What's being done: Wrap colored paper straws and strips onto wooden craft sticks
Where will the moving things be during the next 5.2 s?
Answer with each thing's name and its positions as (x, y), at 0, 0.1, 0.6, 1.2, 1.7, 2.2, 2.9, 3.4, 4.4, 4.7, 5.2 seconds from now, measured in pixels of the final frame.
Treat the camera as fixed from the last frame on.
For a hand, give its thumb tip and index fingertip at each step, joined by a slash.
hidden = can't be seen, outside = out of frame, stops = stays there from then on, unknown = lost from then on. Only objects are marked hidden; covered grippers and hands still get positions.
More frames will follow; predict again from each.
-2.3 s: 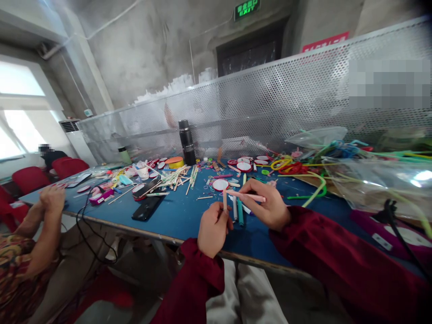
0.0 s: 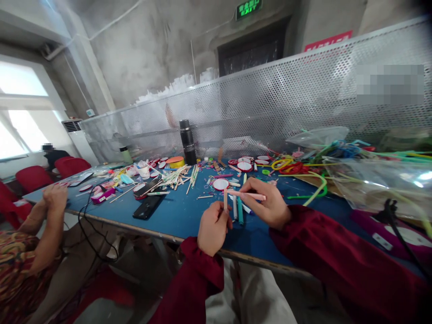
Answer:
right hand: (239, 192)/(242, 197) (240, 191)/(243, 197) (242, 190)/(243, 195) (240, 193)/(242, 198) (240, 192)/(242, 196) (242, 191)/(244, 196) (241, 192)/(244, 197) (243, 192)/(246, 199) (245, 195)/(246, 198) stops

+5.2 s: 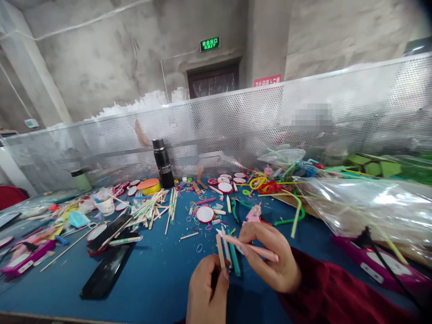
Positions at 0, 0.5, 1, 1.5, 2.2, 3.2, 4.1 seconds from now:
pink paper straw: (250, 248) (250, 248) (249, 249) (247, 247) (244, 246) (239, 242) (241, 244)
right hand: (245, 245)/(246, 249) (243, 245)/(245, 248) (241, 243)/(244, 251) (241, 245)/(243, 251) (237, 244)/(236, 248) (233, 242)/(233, 243) (234, 241)/(235, 245)

